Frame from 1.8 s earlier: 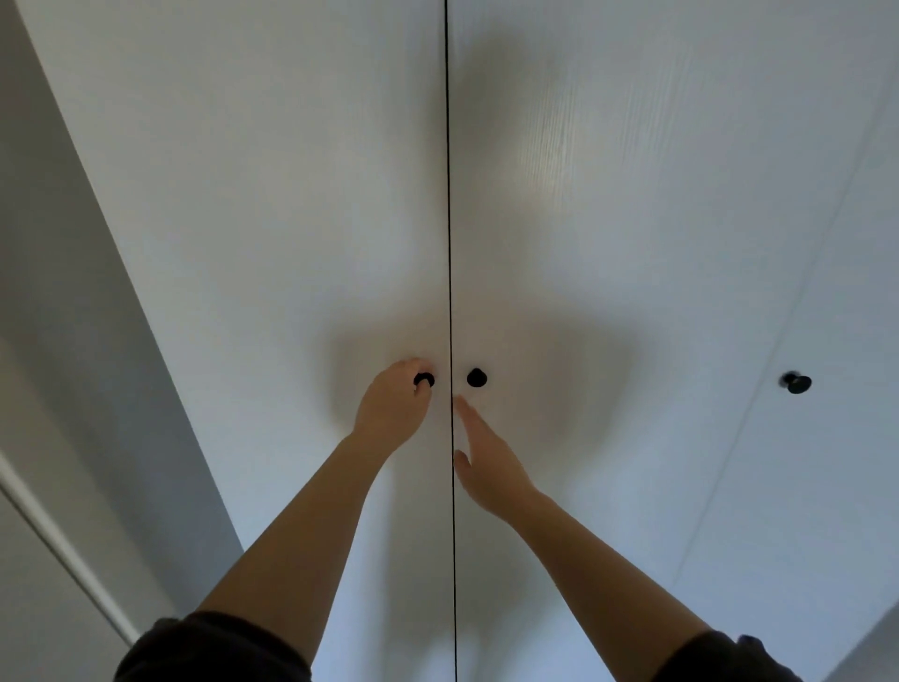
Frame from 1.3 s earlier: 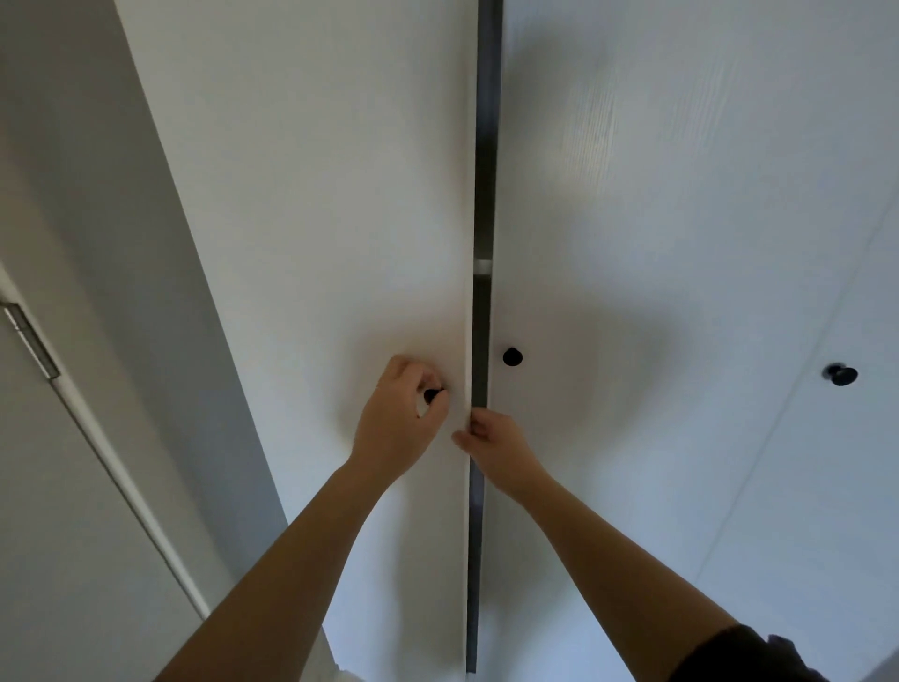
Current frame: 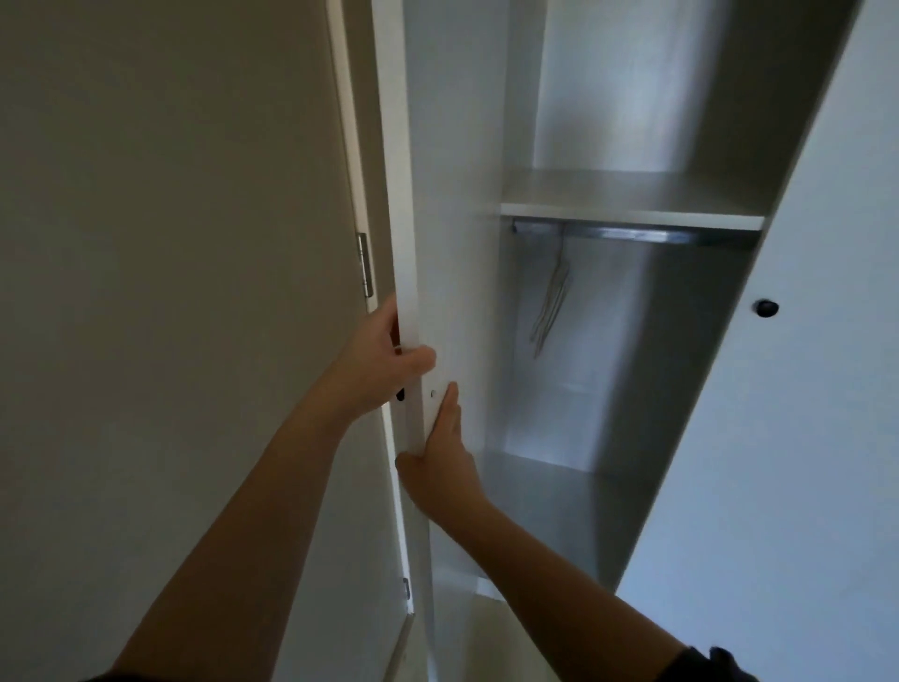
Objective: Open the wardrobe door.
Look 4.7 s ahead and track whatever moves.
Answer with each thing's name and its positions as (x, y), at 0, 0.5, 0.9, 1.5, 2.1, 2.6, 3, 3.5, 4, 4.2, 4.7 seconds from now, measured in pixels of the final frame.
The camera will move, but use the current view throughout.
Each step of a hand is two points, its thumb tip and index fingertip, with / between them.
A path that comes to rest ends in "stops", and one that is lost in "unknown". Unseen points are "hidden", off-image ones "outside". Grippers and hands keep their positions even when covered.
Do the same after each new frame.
white wardrobe door with black knob: (449, 323) (427, 326) (432, 334) (509, 297) (509, 297) (509, 297) (509, 297) (509, 297) hidden hidden hidden
white wardrobe door with black knob: (829, 352) (829, 352) (829, 352) (829, 352) outside outside outside outside outside outside outside
left hand: (430, 355)/(439, 314) (376, 345)/(384, 304) (389, 342)/(374, 305) (576, 421)/(543, 365) (728, 345)/(707, 319) (742, 337)/(733, 339) (817, 405)/(801, 404) outside outside outside outside
right hand: (403, 454)/(455, 380) (364, 438)/(419, 376) (369, 470)/(425, 392) (634, 448)/(639, 397) (753, 297)/(724, 281) (779, 288)/(763, 276) (872, 344)/(857, 333) outside outside outside outside

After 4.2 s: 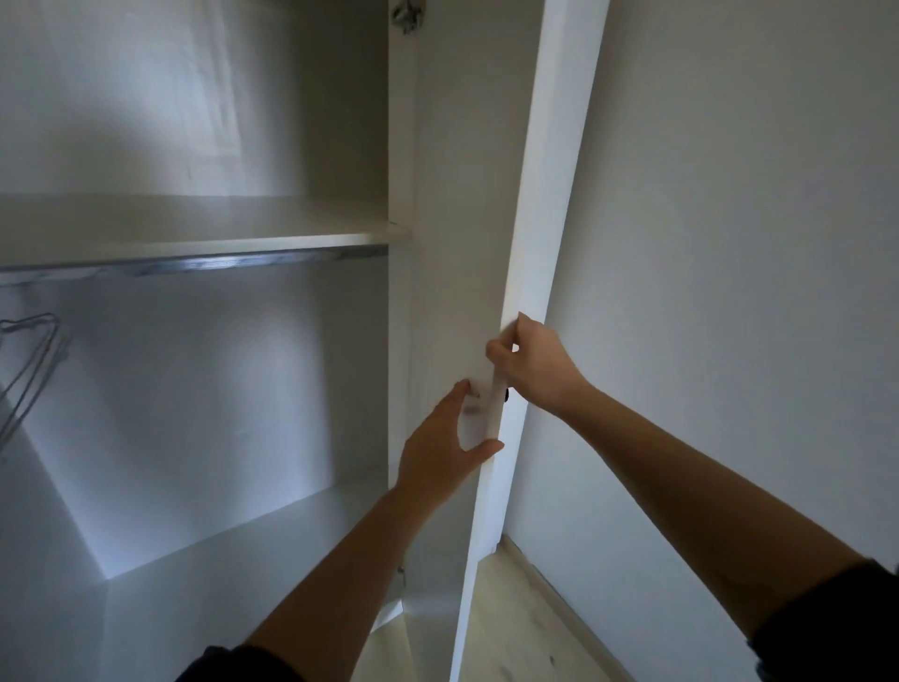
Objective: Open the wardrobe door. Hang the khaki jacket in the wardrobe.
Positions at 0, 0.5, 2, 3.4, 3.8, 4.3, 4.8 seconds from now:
white wardrobe door with black knob: (457, 323) (510, 299) (646, 673) hidden hidden hidden hidden
left hand: (504, 437)/(469, 377) (564, 411)/(523, 340) outside unknown
right hand: (492, 343)/(502, 354) (585, 326)/(586, 333) outside unknown

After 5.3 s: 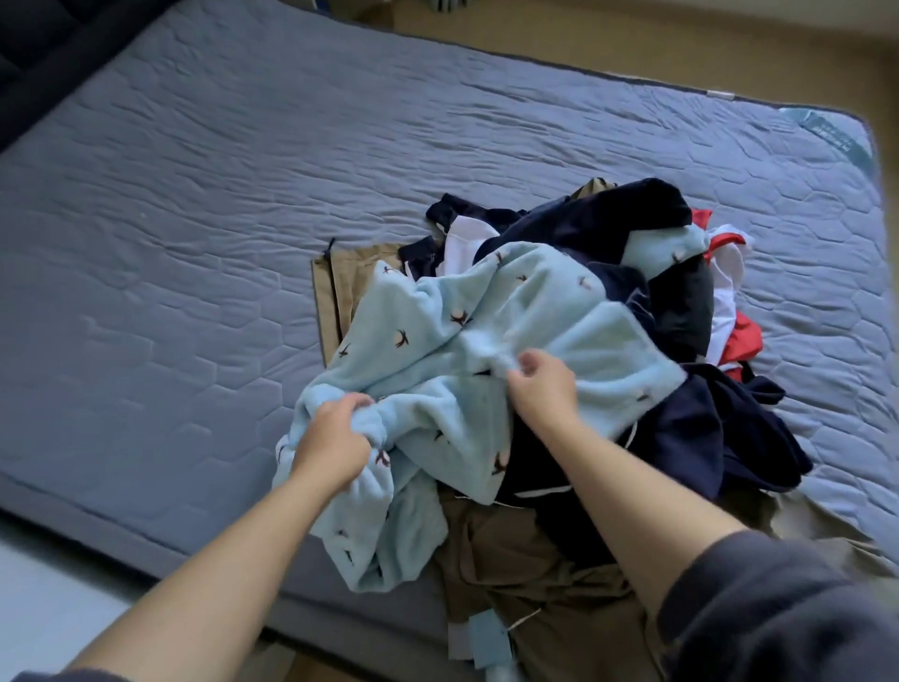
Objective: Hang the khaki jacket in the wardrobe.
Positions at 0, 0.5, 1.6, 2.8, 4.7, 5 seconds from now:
light blue fleece pajama pants: (442, 387) (398, 416) (265, 481) stops
navy track pants with white stripes: (639, 415) (639, 415) (570, 374) (519, 388) (240, 300) (340, 372)
left hand: (352, 431)/(367, 393) (404, 414)/(364, 386) (462, 398)/(451, 381) (320, 360)/(315, 331) (184, 298)/(138, 246) (367, 418)/(351, 366)
right hand: (512, 374)/(510, 371) (476, 414)/(467, 383) (500, 405)/(487, 408) (415, 408)/(407, 414) (295, 311)/(279, 301) (506, 422)/(508, 393)

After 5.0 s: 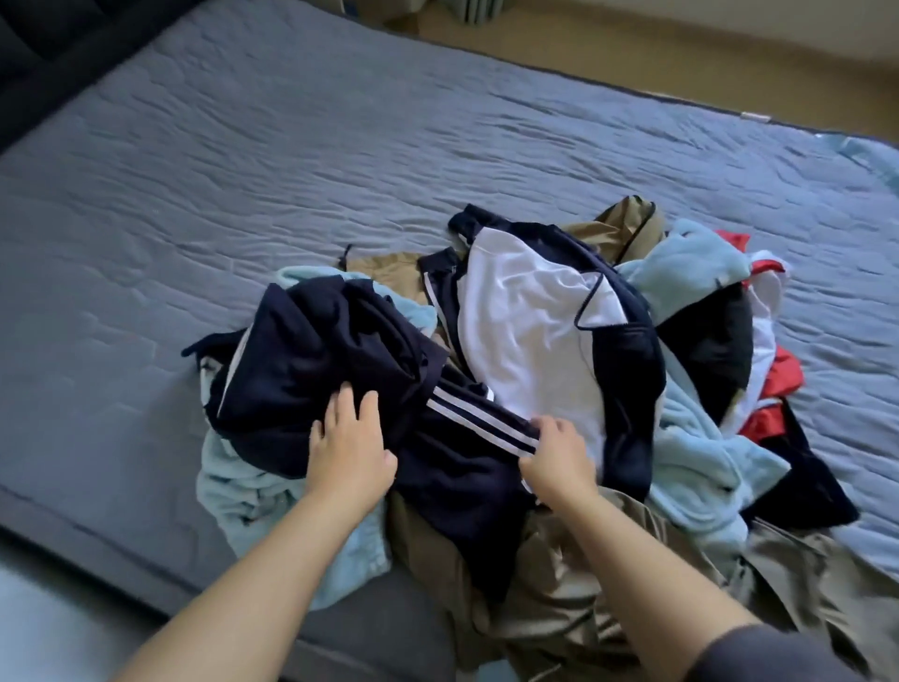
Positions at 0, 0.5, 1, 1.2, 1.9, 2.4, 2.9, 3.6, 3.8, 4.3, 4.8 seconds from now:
khaki jacket: (590, 584) (654, 629) outside outside hidden hidden hidden hidden hidden hidden hidden
left hand: (383, 443)/(368, 385) (443, 504)/(435, 497) (564, 534)/(584, 491) (575, 485)/(594, 470) unknown
right hand: (533, 455)/(534, 421) (615, 532)/(612, 537) (658, 524)/(641, 542) (785, 543)/(827, 592) unknown

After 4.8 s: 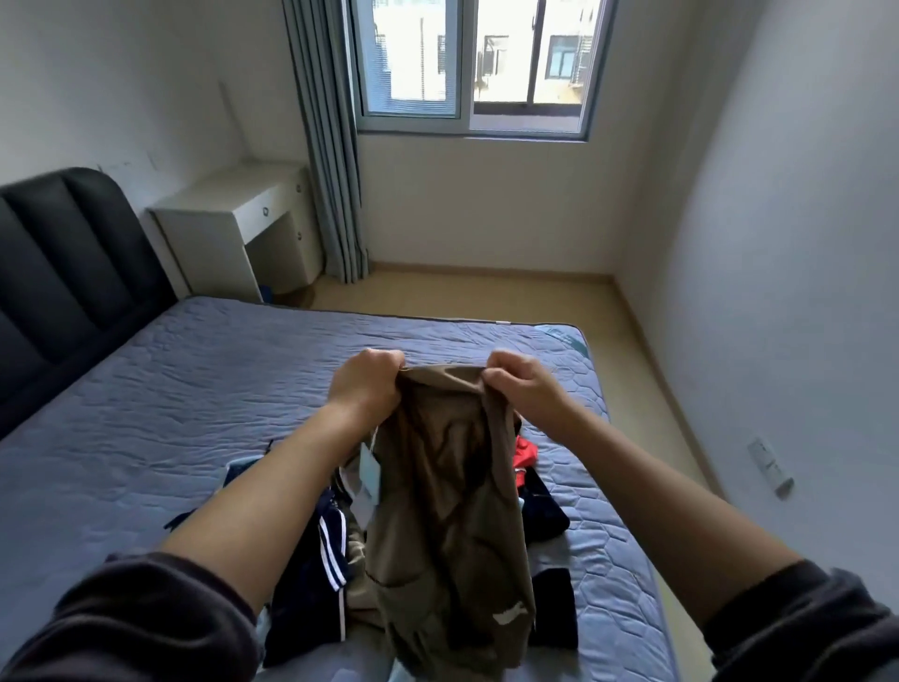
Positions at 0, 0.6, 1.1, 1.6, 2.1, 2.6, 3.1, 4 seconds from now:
khaki jacket: (449, 513) (444, 511) (473, 483) (502, 463) (503, 431) (504, 442) (508, 463) (510, 510)
left hand: (391, 374)/(395, 377) (413, 381)/(426, 369) (481, 405)/(499, 364) (494, 310)/(467, 304) (426, 335)/(415, 335) (466, 373)/(468, 375) (481, 434)/(474, 413) (395, 387)/(395, 403)
right hand: (482, 372)/(491, 383) (469, 358)/(459, 351) (523, 292)/(505, 284) (598, 348)/(606, 357) (604, 249)/(579, 240) (613, 278)/(593, 248) (645, 313)/(624, 283) (733, 409)/(705, 390)

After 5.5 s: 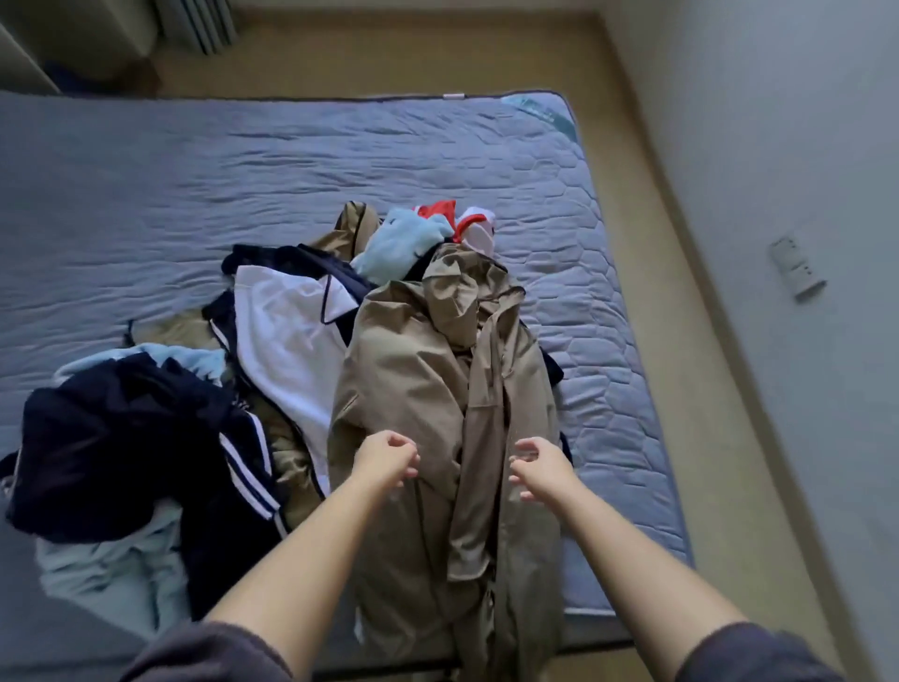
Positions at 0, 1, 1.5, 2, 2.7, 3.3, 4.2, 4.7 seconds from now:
left hand: (406, 451)/(415, 450) (322, 475)/(316, 458) (386, 584)/(387, 584) (473, 540)/(451, 527) (445, 551)/(449, 560) (466, 574)/(469, 582) (483, 535)/(494, 542) (480, 542)/(492, 542)
right hand: (515, 464)/(511, 449) (500, 535)/(513, 540) (475, 522)/(491, 511) (486, 528)/(498, 518) (554, 557)/(556, 549) (486, 575)/(477, 568) (508, 587)/(498, 575) (507, 602)/(497, 604)

